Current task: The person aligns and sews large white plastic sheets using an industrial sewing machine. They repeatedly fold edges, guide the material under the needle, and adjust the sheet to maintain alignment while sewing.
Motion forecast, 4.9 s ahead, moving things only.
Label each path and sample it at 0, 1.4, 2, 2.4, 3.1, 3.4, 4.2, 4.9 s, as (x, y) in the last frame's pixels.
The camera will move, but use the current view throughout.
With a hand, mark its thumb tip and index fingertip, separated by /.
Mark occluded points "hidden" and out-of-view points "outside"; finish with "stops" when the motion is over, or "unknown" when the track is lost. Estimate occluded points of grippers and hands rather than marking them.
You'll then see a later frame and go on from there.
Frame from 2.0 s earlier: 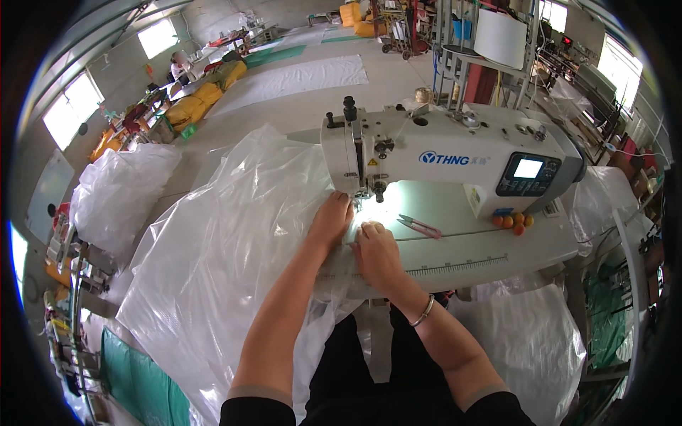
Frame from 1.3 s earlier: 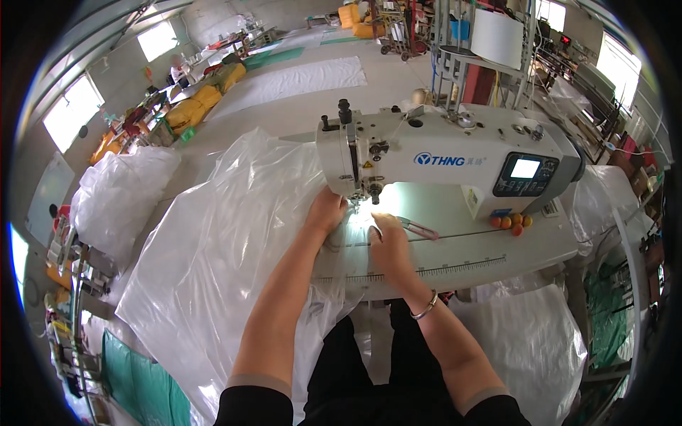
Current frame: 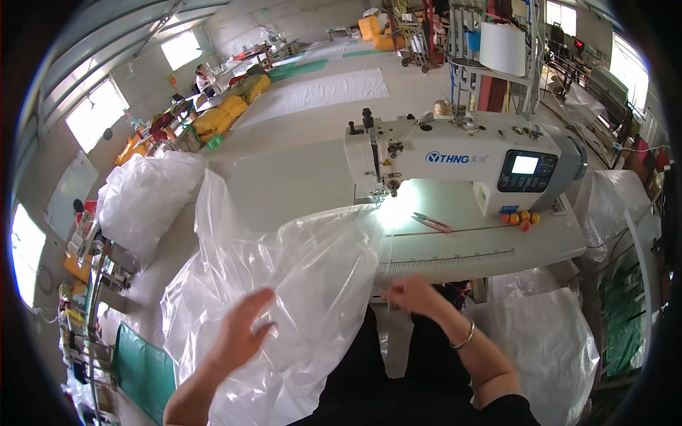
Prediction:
large translucent white plastic sheet: (272, 298) (211, 298) (249, 295) (249, 306) (253, 315) (259, 309) (263, 302) (260, 302)
left hand: (277, 328)/(280, 304) (168, 314)/(159, 306) (227, 353)/(223, 345) (300, 321)/(295, 301) (314, 373)/(312, 372) (333, 370)/(329, 354) (249, 342)/(249, 338) (365, 330)/(365, 314)
right hand: (385, 290)/(391, 291) (279, 321)/(282, 302) (387, 349)/(384, 356) (377, 320)/(371, 331) (385, 313)/(393, 294) (354, 316)/(354, 304) (351, 364)/(348, 359) (353, 375)/(347, 370)

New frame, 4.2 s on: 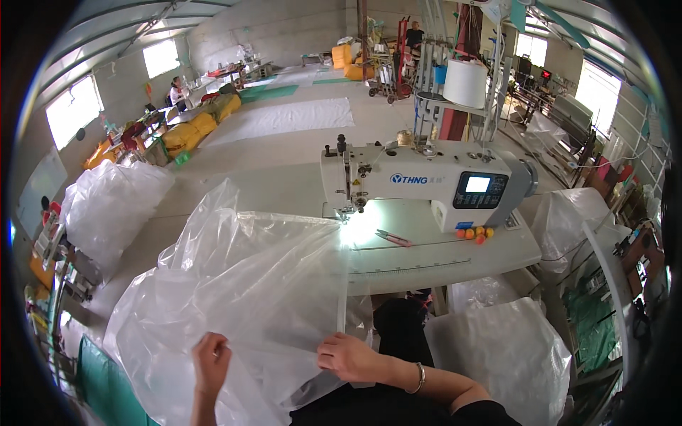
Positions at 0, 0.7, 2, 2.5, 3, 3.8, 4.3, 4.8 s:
left hand: (226, 349)/(226, 345) (337, 336)/(336, 322) (349, 257)/(350, 250) (341, 250)/(339, 236) (343, 249)/(343, 235) (349, 248)/(343, 235) (342, 244)/(344, 229) (343, 245)/(343, 235)
right hand: (327, 369)/(324, 364) (329, 381)/(323, 376) (351, 316)/(348, 327) (366, 253)/(371, 256) (353, 224)/(359, 226) (353, 224)/(358, 227) (353, 233)/(351, 232) (355, 232)/(357, 235)

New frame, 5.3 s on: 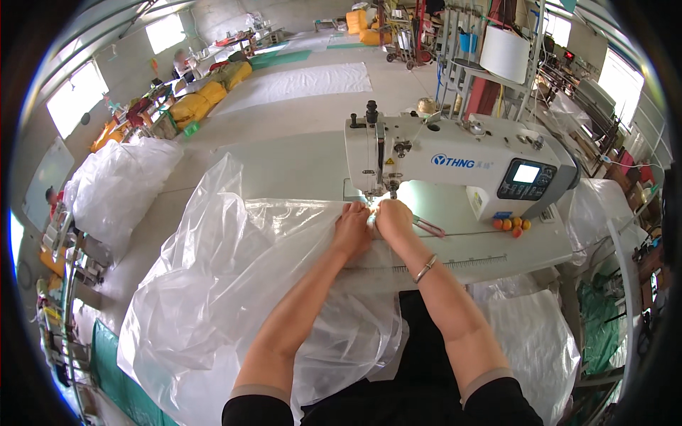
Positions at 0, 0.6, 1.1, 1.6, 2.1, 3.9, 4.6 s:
right hand: (378, 210)/(382, 213) (380, 211)/(381, 209) (374, 218)/(375, 215) (392, 210)/(390, 210) (375, 219)/(384, 215) (379, 233)/(384, 230) (373, 245)/(370, 238)

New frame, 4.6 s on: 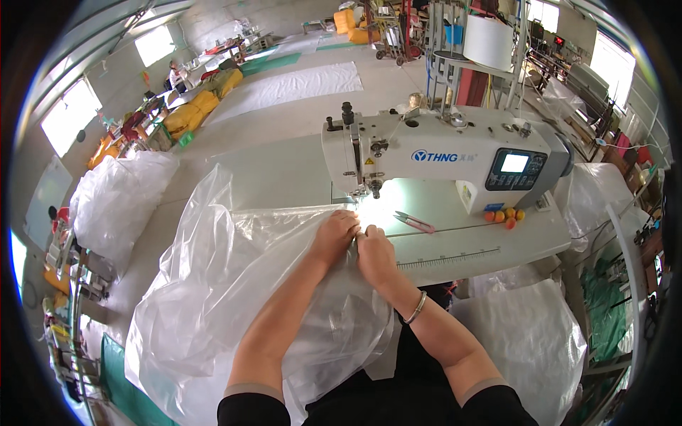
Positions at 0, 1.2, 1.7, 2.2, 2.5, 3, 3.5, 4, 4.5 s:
large translucent white plastic sheet: (245, 298) (250, 316) (252, 319) (256, 330) (251, 327) (246, 321) (247, 311) (248, 298) (244, 281)
left hand: (357, 227)/(357, 223) (310, 392)/(308, 383) (359, 348)/(356, 338) (358, 370)/(359, 366) (355, 373)/(354, 372) (369, 380)/(367, 378) (371, 379)/(371, 375) (328, 367)/(319, 354) (277, 340)/(275, 345)
right hand: (364, 245)/(361, 239) (339, 366)/(337, 359) (358, 346)/(360, 353) (357, 393)/(364, 390) (359, 385)/(363, 378) (352, 326)/(352, 317) (369, 248)/(370, 243) (369, 287)/(372, 268) (362, 237)/(365, 235)

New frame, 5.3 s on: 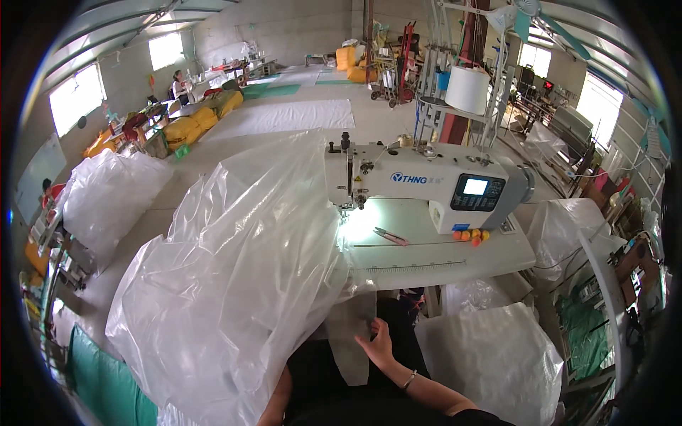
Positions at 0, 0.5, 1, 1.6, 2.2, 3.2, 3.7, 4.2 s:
large translucent white plastic sheet: (234, 277) (233, 278) (247, 298) (233, 306) (233, 291) (238, 273) (240, 264) (244, 264)
left hand: (287, 361)/(279, 352) (310, 399)/(304, 392) (330, 381)/(334, 373) (323, 378)/(332, 377) (354, 384)/(361, 377) (338, 359)/(341, 353) (350, 309)/(350, 305) (353, 283)/(356, 274)
right hand: (357, 337)/(378, 317) (360, 339)/(365, 337) (357, 373)/(366, 369) (328, 389)/(329, 384) (314, 332)/(313, 328) (349, 270)/(354, 259) (347, 242)/(350, 242) (358, 306)/(358, 290)

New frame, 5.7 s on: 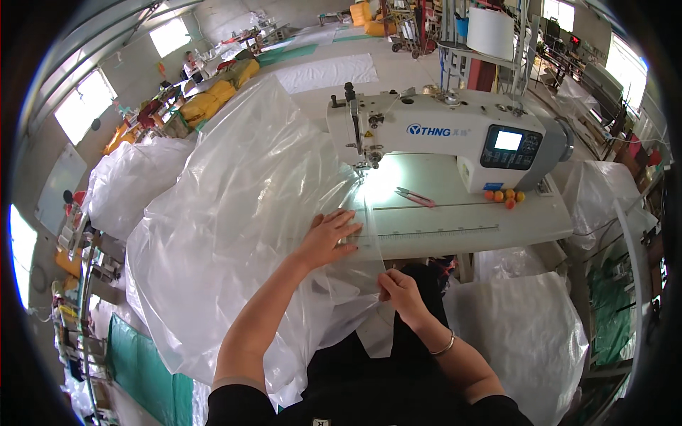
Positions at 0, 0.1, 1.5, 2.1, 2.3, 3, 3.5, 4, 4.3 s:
large translucent white plastic sheet: (247, 229) (249, 228) (237, 220) (237, 224) (235, 226) (232, 251) (234, 248) (233, 228) (233, 229)
left hand: (352, 246)/(357, 223) (353, 247)/(359, 226) (347, 212)/(349, 196) (365, 217)/(364, 198) (366, 220)/(364, 200) (211, 270)/(214, 268) (230, 275)/(233, 271) (365, 218)/(366, 204) (367, 218)/(366, 201)
right hand: (379, 276)/(376, 287) (382, 278)/(381, 288) (360, 212)/(366, 203) (376, 188)/(376, 189) (378, 177)/(380, 178) (324, 292)/(331, 263) (297, 330)/(297, 328) (342, 360)/(341, 362) (382, 205)/(382, 210)

